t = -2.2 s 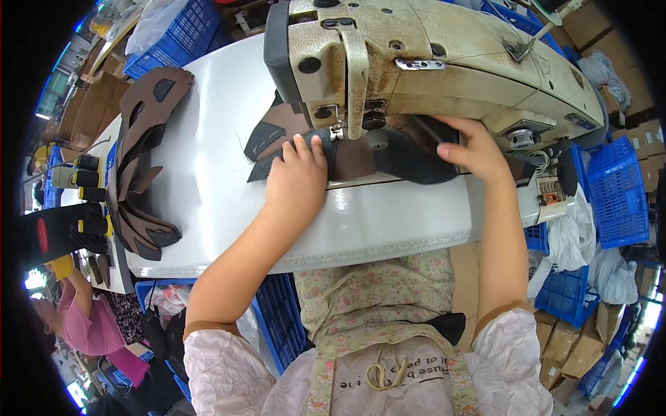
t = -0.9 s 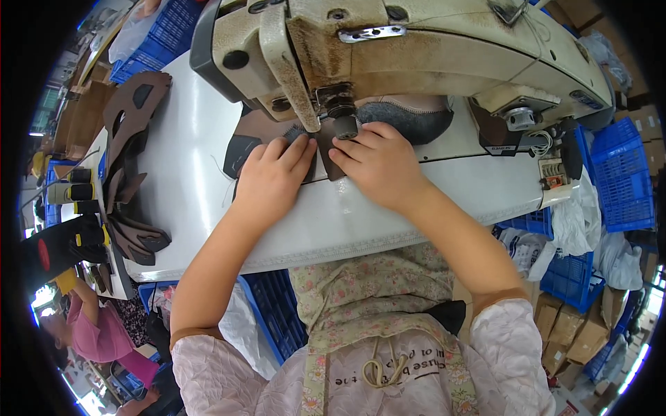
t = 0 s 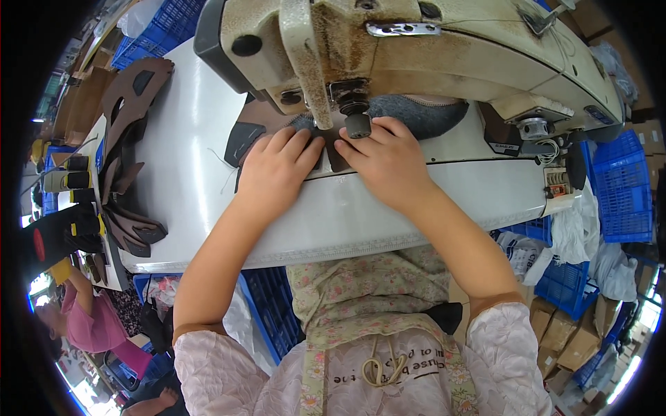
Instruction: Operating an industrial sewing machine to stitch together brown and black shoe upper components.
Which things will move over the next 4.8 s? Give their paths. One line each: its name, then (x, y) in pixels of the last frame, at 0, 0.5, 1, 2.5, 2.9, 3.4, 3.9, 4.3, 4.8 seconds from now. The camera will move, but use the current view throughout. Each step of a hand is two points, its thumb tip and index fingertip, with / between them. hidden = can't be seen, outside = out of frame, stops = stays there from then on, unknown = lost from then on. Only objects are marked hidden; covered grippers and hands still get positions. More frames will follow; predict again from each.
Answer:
brown and black shoe upper: (331, 133) (333, 133) (333, 128) (303, 113) (280, 103) (270, 100) (267, 100) (261, 103) (255, 103)
left hand: (298, 164)/(317, 139) (300, 162)/(320, 135) (295, 167)/(313, 142) (302, 145)/(308, 132) (306, 133)/(303, 128) (305, 129)/(303, 124) stops
right hand: (355, 160)/(347, 143) (356, 158)/(346, 140) (358, 155)/(347, 139) (354, 135)/(352, 133) (351, 125)/(345, 118) (339, 111)/(348, 110) (353, 117)/(350, 113) (348, 114)/(348, 115) (337, 108)/(347, 106)

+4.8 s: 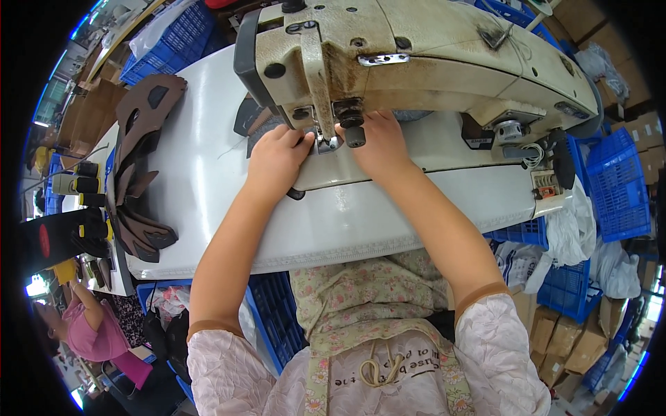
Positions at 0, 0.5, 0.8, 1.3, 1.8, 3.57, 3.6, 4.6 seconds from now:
brown and black shoe upper: (264, 121) (265, 120) (264, 119) (262, 119) (260, 119) (266, 115) (262, 118) (271, 95)
orange thread snips: (547, 190) (547, 190) (547, 190) (547, 190) (547, 190) (551, 201) (552, 198) (312, 176)
left hand: (308, 144)/(309, 139) (308, 145)/(309, 139) (308, 144)/(309, 140) (309, 143)/(310, 138) (300, 144)/(309, 136) (283, 144)/(301, 122) (284, 145)/(302, 123) (318, 150)/(314, 132)
right hand: (337, 126)/(345, 124) (337, 129)/(347, 129) (341, 128)/(347, 128) (348, 129)/(349, 127) (605, 101)/(603, 100) (545, 192)/(546, 190) (547, 190)/(548, 189) (277, 165)/(295, 128)

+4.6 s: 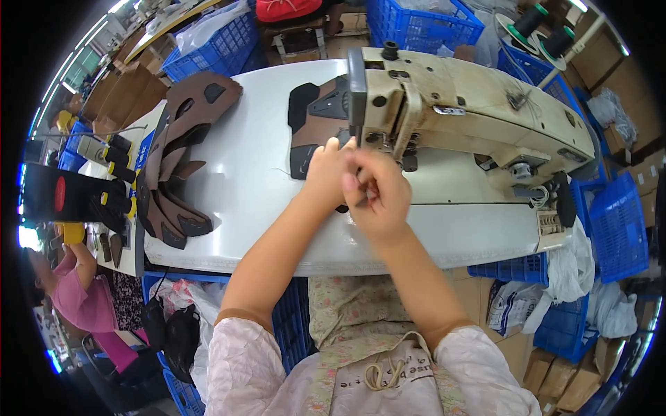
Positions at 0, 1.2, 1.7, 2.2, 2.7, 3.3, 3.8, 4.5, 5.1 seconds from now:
brown and black shoe upper: (321, 120) (280, 119) (283, 116) (274, 9) (211, 189) (255, 280) (254, 283) (209, 243) (193, 250)
orange thread snips: (368, 191) (320, 181) (351, 222) (372, 286) (374, 392) (345, 331) (313, 314) (298, 365) (274, 397)
left hand: (355, 176)/(353, 160) (296, 172)/(264, 125) (317, 162)/(296, 108) (204, 37)/(201, 31) (139, 291)/(128, 271) (228, 330)/(223, 313) (232, 333)/(224, 314) (180, 271)/(176, 244) (138, 243)/(143, 222)
right hand: (336, 179)/(357, 151) (326, 154)/(311, 159) (348, 199)/(324, 208) (360, 272)/(336, 273) (382, 386)/(337, 368) (340, 329)/(339, 307) (338, 295)/(320, 296) (307, 337)/(298, 342) (294, 378)/(276, 383)

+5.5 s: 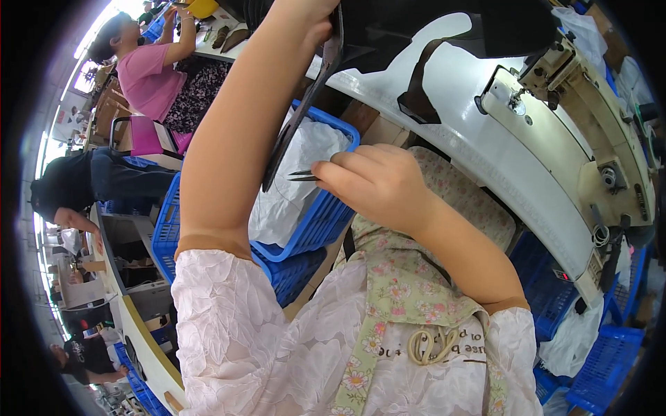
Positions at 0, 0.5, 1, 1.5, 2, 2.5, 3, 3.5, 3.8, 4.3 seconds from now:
brown and black shoe upper: (385, 31) (383, 31) (386, 30) (391, 32) (391, 31) (125, 169) (214, 233) hidden hidden hidden
orange thread snips: (310, 176) (297, 188) (295, 187) (303, 186) (326, 248) (360, 208) (365, 185) (421, 167) (452, 171) (519, 194)
left hand: outside outside outside outside outside (86, 207)/(83, 196) (210, 251)/(210, 247) (323, 13)/outside outside outside
right hand: (327, 188)/(323, 172) (318, 195)/(310, 182) (330, 208)/(308, 184) (328, 206)/(316, 181) (343, 242)/(337, 235) (362, 218)/(367, 202) (367, 204)/(370, 184) (409, 188)/(420, 168) (434, 189)/(449, 173) (500, 209)/(508, 194)

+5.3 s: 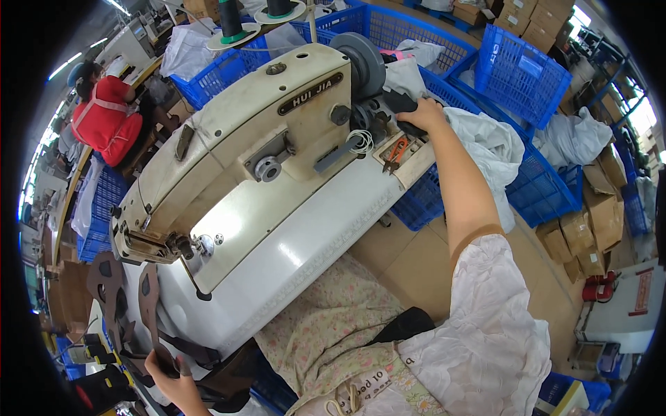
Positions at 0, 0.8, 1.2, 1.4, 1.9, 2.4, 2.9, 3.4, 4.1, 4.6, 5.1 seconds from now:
brown shoe upper with black patches: (187, 364) (187, 365) (188, 366) (190, 366) (207, 360) (235, 335) (245, 317) (245, 315) (244, 316) (245, 317) (248, 313)
black fabric piece: (404, 107) (408, 105) (406, 105) (410, 105) (407, 144) (315, 278) (327, 272) (325, 272) (322, 273) (321, 273) (328, 260)
left hand: (176, 354)/(155, 350) (171, 355)/(152, 351) (169, 356)/(151, 352) (171, 355)/(152, 351) (173, 351)/(147, 336) (218, 288)/(204, 273) (207, 270)/(204, 259) (210, 264)/(197, 248) (203, 265)/(190, 253) (193, 269)/(190, 253) (196, 329)/(188, 297)
right hand: (397, 117)/(418, 103) (400, 112)/(424, 95) (400, 114)/(422, 97) (402, 110)/(423, 97) (414, 182)/(386, 154) (335, 291)/(306, 283) (339, 272)/(316, 273) (335, 271)/(313, 274) (330, 269)/(310, 275) (329, 270)/(308, 273) (337, 252)/(315, 258)

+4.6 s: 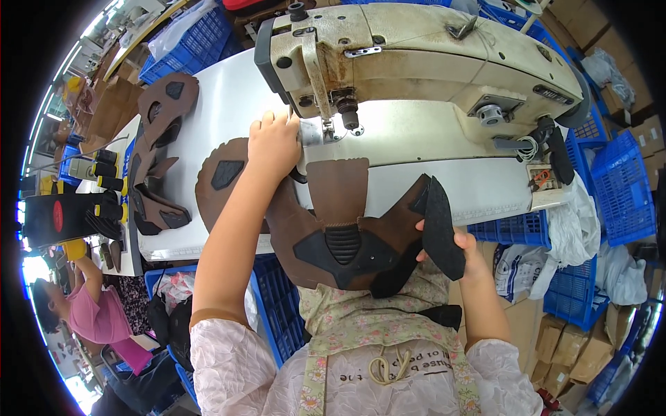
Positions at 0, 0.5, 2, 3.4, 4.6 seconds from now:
brown shoe upper with black patches: (328, 224) (335, 221) (351, 225) (356, 220) (354, 207)
black fabric piece: (441, 231) (453, 224) (384, 197) (362, 165) (359, 149)
left hand: (290, 141)/(296, 124) (255, 205)/(273, 166) (317, 197)/(344, 177) (320, 193)/(340, 161) (324, 176)/(338, 146)
right hand: (458, 235)/(421, 222) (474, 224)/(436, 212) (386, 225)/(401, 171) (365, 180)/(368, 155) (363, 165)/(368, 142)

